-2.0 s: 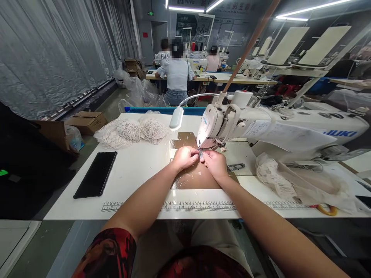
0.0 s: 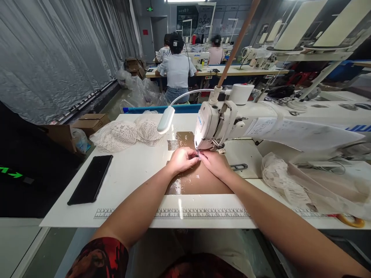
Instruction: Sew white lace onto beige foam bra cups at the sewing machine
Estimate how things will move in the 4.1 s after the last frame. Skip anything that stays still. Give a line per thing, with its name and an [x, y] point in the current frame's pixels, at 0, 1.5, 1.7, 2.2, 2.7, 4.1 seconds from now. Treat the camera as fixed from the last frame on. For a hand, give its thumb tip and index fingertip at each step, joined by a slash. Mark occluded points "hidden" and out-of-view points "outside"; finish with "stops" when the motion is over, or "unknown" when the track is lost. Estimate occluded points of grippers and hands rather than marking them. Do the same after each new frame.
right hand: [201, 155]/[199, 156] [210, 157]/[211, 164] [207, 155]/[207, 160] [204, 157]/[200, 156] [203, 156]/[202, 161] [200, 157]/[199, 157]

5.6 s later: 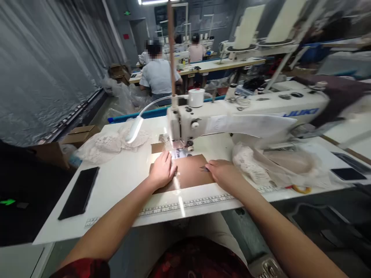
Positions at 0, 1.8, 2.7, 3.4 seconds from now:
bunch of beige lace bra cups: [275, 166] [168, 253] [134, 166] [135, 164]
right hand: [214, 171]/[209, 171] outside [244, 158]/[241, 161] [314, 151]/[309, 151]

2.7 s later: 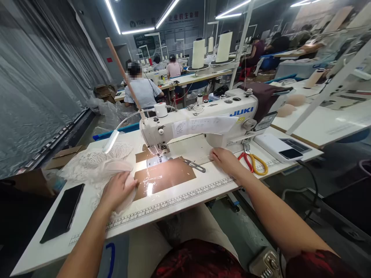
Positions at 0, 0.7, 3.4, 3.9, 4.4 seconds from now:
red and yellow handled scissors: [252, 160] [252, 160] hidden [174, 253] [155, 268]
bunch of beige lace bra cups: [119, 176] [119, 173] [111, 181] stops
beige bra cup pair with white lace: hidden hidden [96, 192] [133, 230] [134, 235]
left hand: [135, 178]/[129, 171] [130, 187]/[132, 185] [94, 168]/[96, 171] [131, 238]/[136, 244] [128, 257]/[131, 259]
right hand: [212, 153]/[212, 156] [259, 139]/[258, 140] unknown

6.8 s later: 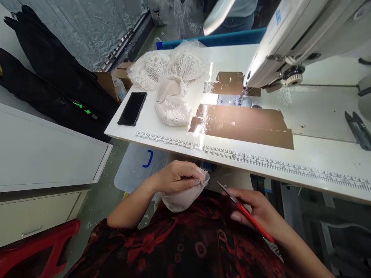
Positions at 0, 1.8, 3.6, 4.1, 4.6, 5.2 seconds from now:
red and yellow handled scissors: [242, 209] [226, 205] hidden hidden [227, 190] [230, 196]
beige bra cup pair with white lace: [184, 192] [187, 200] [314, 120] stops
beige bra cup pair with white lace: hidden hidden [173, 92] [174, 74] [138, 22] [230, 136]
left hand: [199, 184]/[204, 188] [204, 193]/[209, 196] [166, 99]/[162, 103] [157, 22]/[155, 32] outside [229, 122]/[230, 114]
right hand: [228, 213]/[220, 197] [216, 207]/[212, 202] unknown

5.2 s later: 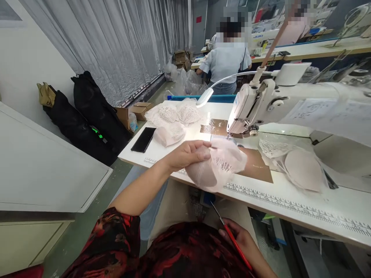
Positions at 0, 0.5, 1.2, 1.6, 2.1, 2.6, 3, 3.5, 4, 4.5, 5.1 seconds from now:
red and yellow handled scissors: [228, 231] [230, 233] [212, 221] [209, 220] [208, 220] [208, 222] [209, 223] [218, 224] [241, 232] [212, 220] [212, 215]
beige bra cup pair with white lace: [214, 165] [204, 181] [204, 186] [200, 191] [201, 191] [201, 191] [200, 191] [204, 188] [195, 202] [182, 223] [194, 217]
left hand: [212, 156]/[214, 150] [197, 190]/[196, 198] [190, 204]/[187, 210] [189, 202]/[188, 205] [189, 202]/[191, 204] [189, 201]/[189, 206] [190, 200]/[190, 206] [194, 212]/[197, 216] unknown
right hand: [219, 232]/[215, 222] [219, 236]/[212, 219] [204, 225]/[196, 206] [202, 224]/[195, 206] [201, 226]/[194, 207] [201, 226]/[195, 209] [202, 224]/[197, 214] [207, 224]/[205, 212] [224, 227]/[223, 212] [204, 217]/[198, 211] [201, 215]/[199, 202]

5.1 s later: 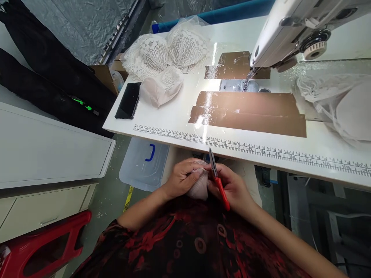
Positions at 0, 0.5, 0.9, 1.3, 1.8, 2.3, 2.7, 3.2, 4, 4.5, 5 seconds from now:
red and yellow handled scissors: [219, 181] [227, 194] [225, 194] [220, 192] [220, 191] [221, 192] [223, 189] [231, 191] [231, 185] [233, 184] [236, 184]
beige bra cup pair with white lace: [198, 185] [186, 185] [187, 187] [187, 188] [187, 188] [189, 188] [190, 187] [202, 193] [260, 194] hidden outside
left hand: [202, 173]/[210, 171] [195, 175]/[202, 178] [196, 178]/[202, 180] [198, 181]/[203, 182] [198, 181]/[203, 182] [199, 182]/[204, 183] [200, 179]/[206, 180] [212, 187]/[214, 190] [245, 209]/[273, 214] unknown
right hand: [207, 182]/[204, 168] [219, 201]/[210, 183] [216, 200]/[206, 183] [211, 198]/[205, 181] [210, 200]/[208, 186] [211, 193]/[211, 190] [213, 189]/[213, 186] [219, 185]/[214, 175] [229, 183]/[222, 172] unknown

